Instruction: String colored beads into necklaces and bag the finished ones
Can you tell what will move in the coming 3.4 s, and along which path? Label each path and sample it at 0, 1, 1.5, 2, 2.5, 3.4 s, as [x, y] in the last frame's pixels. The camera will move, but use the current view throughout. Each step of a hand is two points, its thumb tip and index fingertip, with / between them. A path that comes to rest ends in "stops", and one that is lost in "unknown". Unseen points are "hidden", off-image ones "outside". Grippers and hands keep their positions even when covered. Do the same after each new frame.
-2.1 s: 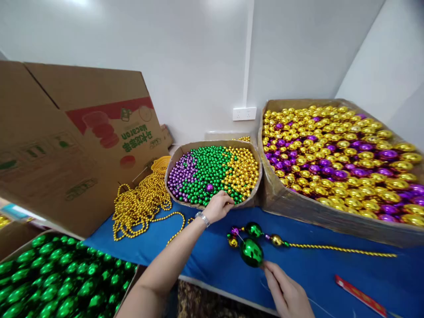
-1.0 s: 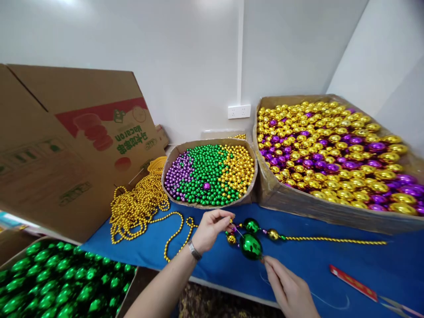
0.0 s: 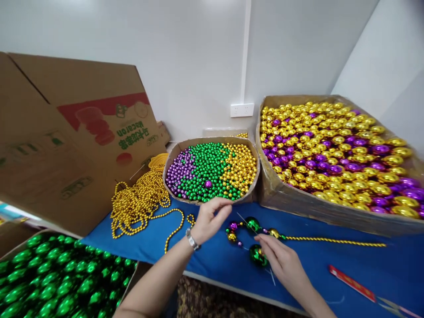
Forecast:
long threaded needle: [246, 223] [238, 235] [241, 238] [241, 238] [235, 228] [233, 227]
medium purple bead: [208, 185] [218, 208] [227, 220] [228, 222] [242, 236] [245, 241]
left hand: [229, 205]/[233, 200] [215, 203]/[220, 199] [226, 218]/[228, 210] [226, 221]/[229, 211] [228, 225]/[230, 210] [216, 209]/[220, 206]
right hand: [262, 243]/[254, 237] [256, 256]/[247, 250] stops

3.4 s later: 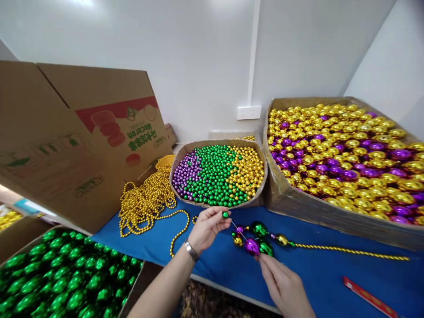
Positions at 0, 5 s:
medium purple bead: [252, 247] [262, 239]
small green bead: [225, 215] [256, 231]
left hand: [223, 213]/[227, 209] [254, 223]/[250, 209]
right hand: [264, 264]/[255, 255] [271, 248]/[265, 233]

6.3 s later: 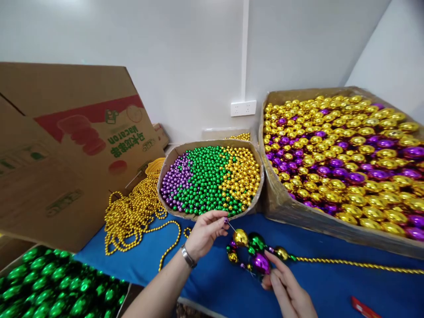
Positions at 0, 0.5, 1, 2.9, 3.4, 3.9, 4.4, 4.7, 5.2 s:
partly strung bead necklace: [271, 250] [271, 250] [271, 250] [257, 238] stops
long threaded needle: [232, 226] [243, 240] hidden outside [337, 257] [255, 276] [240, 296] stops
medium purple bead: [261, 263] [277, 271] [282, 313] [214, 256] stops
small green bead: [252, 251] [265, 260] hidden [222, 260] stops
medium gold bead: [241, 238] [253, 248] [273, 300] [230, 268] stops
small purple bead: [227, 221] [239, 235] hidden [239, 272] stops
left hand: [225, 220]/[227, 214] [241, 238]/[241, 228] [270, 286]/[269, 285] [204, 263]/[210, 246] outside unknown
right hand: [272, 275]/[265, 252] [290, 286]/[282, 262] [291, 317]/[277, 289] outside [331, 302]/[314, 285] outside/[261, 309] outside outside outside

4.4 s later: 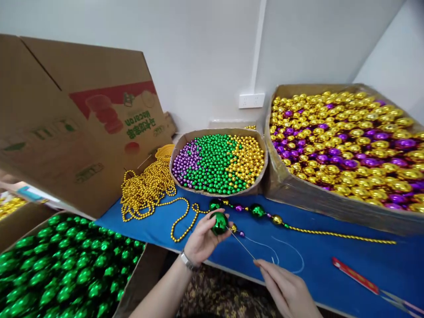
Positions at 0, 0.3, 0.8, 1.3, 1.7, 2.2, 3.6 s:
long threaded needle: [243, 246] [242, 245] [243, 248] [245, 251] [239, 232] [241, 224] hidden
large green bead: [219, 223] [217, 220] [217, 224] [229, 236] [251, 246] [257, 244] [259, 239]
left hand: [214, 215]/[222, 211] [211, 209]/[223, 211] [210, 212]/[224, 213] [234, 237]/[234, 223] [230, 206]/[232, 196] [235, 180]/[238, 180] [255, 220]/[255, 223]
right hand: [266, 272]/[254, 261] [268, 274]/[256, 262] [269, 273]/[256, 262] [263, 268]/[251, 260] [266, 263]/[254, 252] [274, 263]/[262, 253] [277, 251]/[269, 244]

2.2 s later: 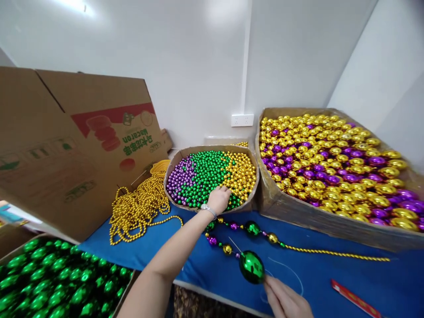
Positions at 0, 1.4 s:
left hand: [229, 197]/[232, 197] [250, 239]/[250, 243]
right hand: [270, 289]/[258, 277] [274, 274]/[265, 267]

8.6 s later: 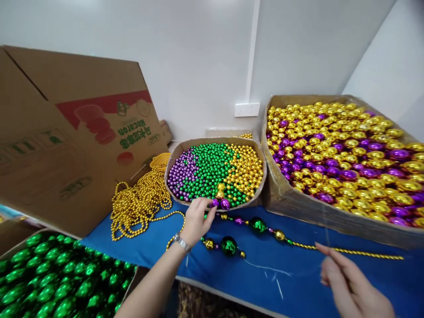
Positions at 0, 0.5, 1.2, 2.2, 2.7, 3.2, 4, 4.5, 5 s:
long threaded needle: [326, 228] [245, 246] [245, 248] [243, 252] [246, 254] [242, 236] [236, 235] [237, 238] [239, 238]
medium purple bead: [214, 203] [219, 208] [221, 223] [226, 226] [230, 233] [254, 254] [251, 256] stops
small green bead: hidden hidden hidden hidden hidden hidden [214, 206] [224, 219] [227, 224]
left hand: [215, 211]/[216, 204] [219, 207]/[220, 200] [220, 217]/[221, 212] [225, 222]/[221, 220] [237, 234]/[225, 221] [211, 205]/[211, 198] [216, 208]/[220, 204] [221, 217]/[225, 212] [226, 223]/[228, 216]
right hand: [318, 266]/[311, 248] [271, 279]/[260, 264] [270, 279]/[258, 265] [271, 288]/[259, 271] [266, 283]/[254, 269] [271, 283]/[262, 267] [265, 278]/[255, 264] [265, 279]/[255, 265] [270, 279]/[259, 267]

